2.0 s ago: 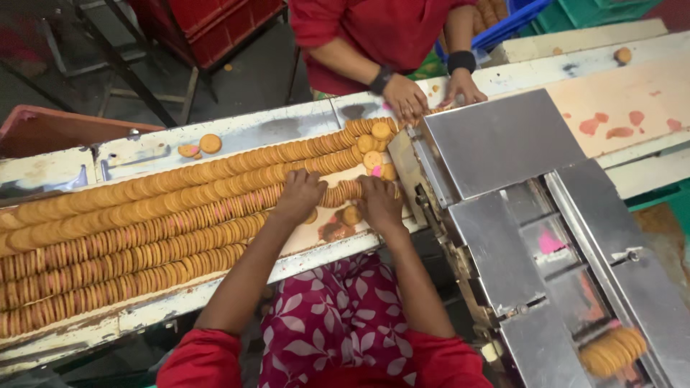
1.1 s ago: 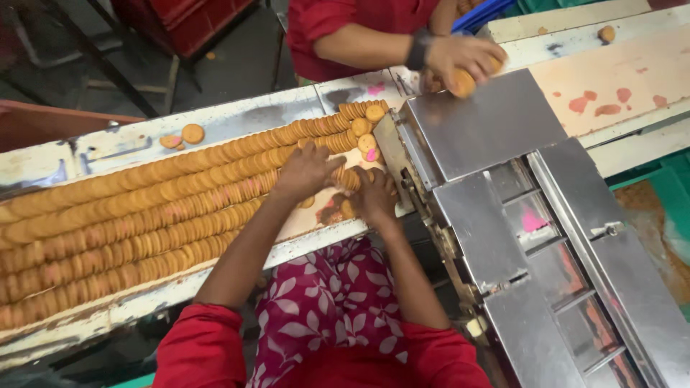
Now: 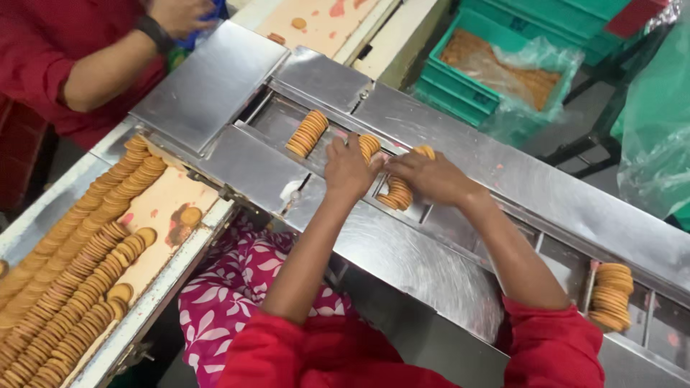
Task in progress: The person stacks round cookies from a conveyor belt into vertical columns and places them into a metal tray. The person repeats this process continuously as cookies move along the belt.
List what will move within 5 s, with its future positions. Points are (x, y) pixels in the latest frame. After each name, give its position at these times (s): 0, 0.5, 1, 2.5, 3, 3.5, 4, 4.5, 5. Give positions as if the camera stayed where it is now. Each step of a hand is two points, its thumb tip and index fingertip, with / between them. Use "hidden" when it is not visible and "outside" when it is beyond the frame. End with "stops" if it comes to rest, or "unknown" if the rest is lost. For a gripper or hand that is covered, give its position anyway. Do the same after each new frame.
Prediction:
stack of round cookies: (367, 149) (357, 280) (357, 280) hidden hidden hidden hidden hidden hidden
stack of round cookies: (405, 181) (409, 302) (409, 302) hidden hidden hidden hidden hidden hidden
small bunch of round cookies: hidden hidden hidden (165, 296) (166, 250) hidden hidden hidden hidden
stack of round cookies: hidden hidden hidden hidden hidden (60, 346) (82, 329) (52, 356) (154, 282)
stack of round cookies: hidden hidden hidden hidden hidden (117, 294) (132, 281) (136, 278) (189, 247)
left hand: (383, 160)/(354, 137) (335, 231)/(325, 206) (271, 268)/(270, 249) (131, 303)/(152, 285) (151, 279)/(144, 257) (75, 356)/(61, 341) (135, 314)/(96, 303) (113, 333)/(72, 326) (183, 277)/(160, 264)
right hand: (408, 183)/(384, 167) (472, 197)/(465, 174) (510, 249)/(535, 258) (164, 301)/(159, 285) (166, 256)/(160, 243) (150, 286)/(130, 268) (147, 303)/(117, 283) (144, 300)/(122, 284) (201, 267)/(174, 253)

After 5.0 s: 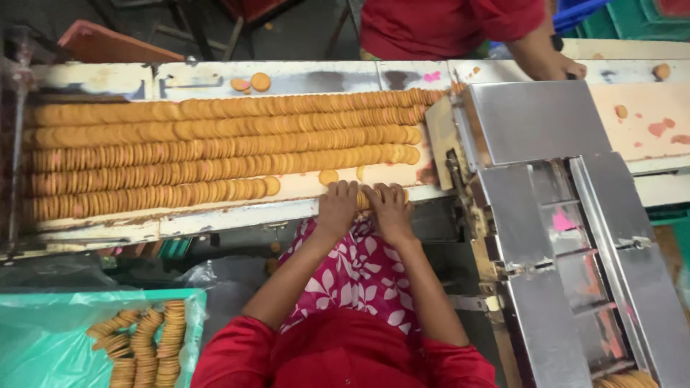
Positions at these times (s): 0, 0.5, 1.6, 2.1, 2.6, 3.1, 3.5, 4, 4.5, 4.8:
stack of round cookies: (343, 198) (358, 197) (613, 294) (631, 321) (642, 366) hidden hidden hidden hidden hidden
stack of round cookies: (382, 197) (381, 194) (637, 331) (631, 384) outside hidden hidden hidden hidden hidden
stack of round cookies: hidden hidden hidden hidden hidden (318, 148) (326, 165) (330, 156) (530, 231) (610, 258)
stack of round cookies: hidden hidden hidden hidden hidden (363, 147) (370, 164) (370, 151) (632, 287) (612, 348)
left hand: (351, 209)/(351, 186) (366, 207)/(365, 181) (590, 298)/(610, 272) (585, 327)/(612, 293) (353, 193)/(356, 175) (310, 159)/(312, 145) (343, 184)/(337, 155) (345, 167)/(337, 138) (517, 240)/(528, 202) (586, 262)/(598, 233)
right hand: (370, 215)/(366, 189) (375, 203)/(376, 180) (597, 338)/(605, 311) outside/(632, 369) (429, 200)/(425, 174) (374, 162)/(375, 143) (355, 178)/(356, 153) (357, 165)/(363, 133) (605, 299)/(626, 263) (626, 376)/(622, 341)

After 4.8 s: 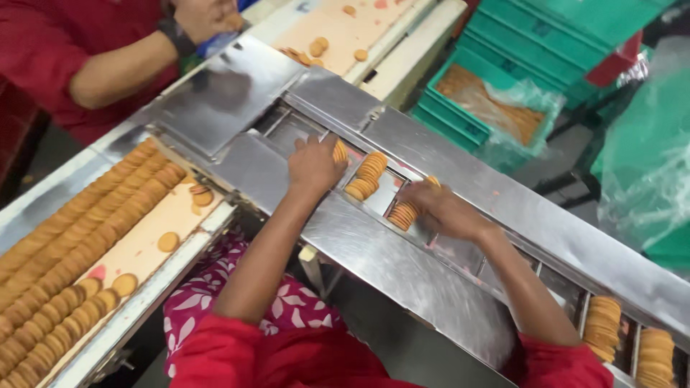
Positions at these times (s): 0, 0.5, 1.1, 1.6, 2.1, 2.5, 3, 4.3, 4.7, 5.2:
stack of round cookies: (335, 154) (382, 173) (387, 211) hidden hidden hidden hidden hidden hidden hidden
stack of round cookies: (412, 205) (458, 248) hidden hidden hidden hidden hidden hidden hidden hidden
round cookie: hidden hidden hidden hidden hidden hidden hidden (191, 237) (201, 206) hidden
round sandwich cookie: hidden hidden hidden hidden hidden hidden hidden hidden (82, 252) (159, 294)
stack of round cookies: hidden hidden hidden (135, 183) (110, 192) stops
left hand: (345, 164)/(334, 138) (387, 174)/(375, 163) (179, 243)/(171, 228) (98, 247)/(71, 231) (102, 241)/(76, 222) (81, 245)/(71, 242) (105, 238)/(94, 238) (92, 241)/(73, 221) (99, 253)/(66, 240) (166, 298)/(150, 286)
right hand: (427, 217)/(402, 198) (398, 177)/(381, 155) (352, 165)/(339, 148) (166, 161)/(157, 152) (156, 191)/(140, 171) (168, 204)/(165, 192) (181, 203)/(193, 198) (193, 236)/(190, 229) (207, 208)/(203, 200) (190, 209)/(183, 208)

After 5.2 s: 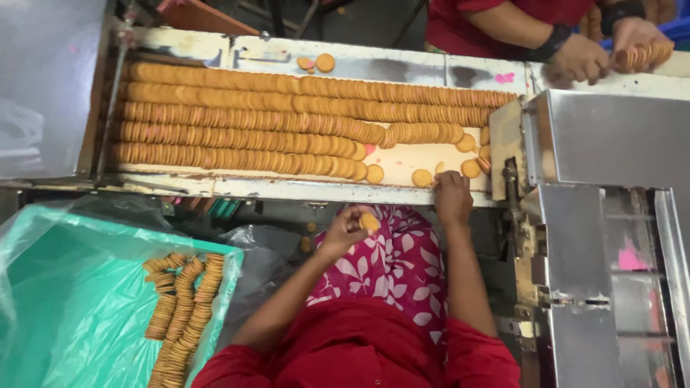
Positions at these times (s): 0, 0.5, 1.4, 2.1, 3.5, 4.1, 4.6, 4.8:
round sandwich cookie: (369, 222) (321, 188) hidden hidden hidden hidden hidden hidden
stack of round cookies: (408, 134) (408, 134) (402, 137) (384, 132) outside outside outside outside
stack of round cookies: (444, 134) (444, 134) (447, 136) (433, 137) outside outside outside outside
left hand: (371, 231)/(368, 209) (325, 199)/(316, 177) (397, 161)/(399, 132) (391, 159)/(389, 129) (662, 276)/(687, 241) (647, 327)/(685, 277) (615, 361)/(648, 356) (627, 353)/(647, 344)
right hand: (443, 183)/(439, 177) (430, 174)/(428, 169) (449, 154)/(462, 129) (414, 161)/(426, 132) outside (684, 387)/outside outside outside

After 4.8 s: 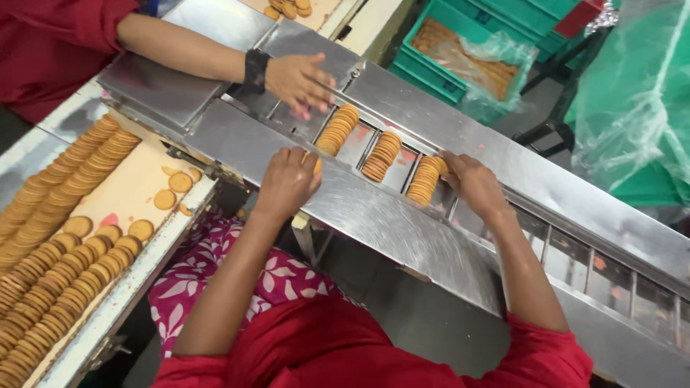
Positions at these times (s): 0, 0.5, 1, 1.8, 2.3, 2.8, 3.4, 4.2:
stack of round cookies: (426, 180) (428, 202) hidden hidden hidden hidden hidden hidden
round sandwich cookie: (314, 164) (274, 227) (137, 290) hidden hidden hidden hidden hidden
small bunch of round cookies: hidden (329, 214) (142, 289) hidden hidden hidden hidden hidden
stack of round cookies: hidden hidden (46, 313) (41, 321) (82, 290) (146, 152) (293, 106) hidden
stack of round cookies: hidden hidden (94, 262) (94, 271) (132, 245) (183, 65) (325, 151) hidden
left hand: (319, 175)/(314, 159) (256, 219)/(268, 210) (121, 288)/(130, 273) (69, 323)/(45, 306) (124, 273)/(96, 258) (170, 153)/(139, 135) (316, 114)/(287, 90) (105, 271)/(89, 257)
right hand: (447, 177)/(444, 154) (337, 216)/(339, 196) (137, 298)/(123, 277) (135, 272)/(107, 253) (139, 264)/(116, 247) (199, 87)/(195, 51) (342, 154)/(311, 125) (159, 218)/(143, 193)

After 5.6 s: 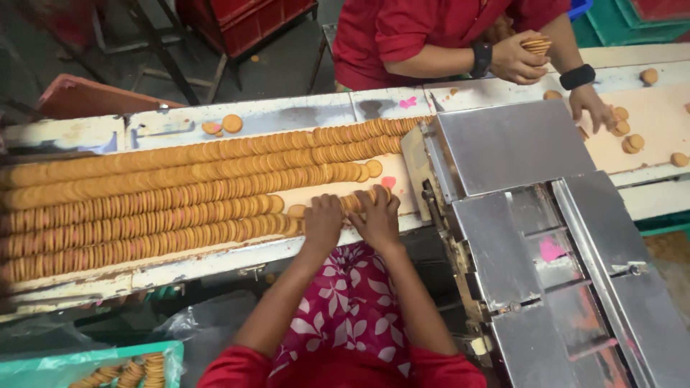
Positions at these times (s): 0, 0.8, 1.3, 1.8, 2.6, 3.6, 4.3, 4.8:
stack of round cookies: (327, 207) (372, 181) (435, 271) (436, 313) (461, 357) (479, 384) (469, 374) (437, 340)
stack of round cookies: (369, 199) (477, 121) (549, 249) (586, 315) outside outside outside outside
round sandwich cookie: hidden hidden hidden (558, 288) (558, 288) (558, 288) outside outside
left hand: (335, 216)/(332, 201) (383, 198)/(374, 166) (443, 291)/(443, 254) (444, 335)/(448, 293) (467, 382)/(474, 339) outside/(492, 369) outside/(481, 356) (439, 361)/(450, 322)
right hand: (351, 216)/(358, 192) (467, 146)/(494, 114) (548, 269)/(549, 236) (616, 346)/(629, 312) outside outside outside outside

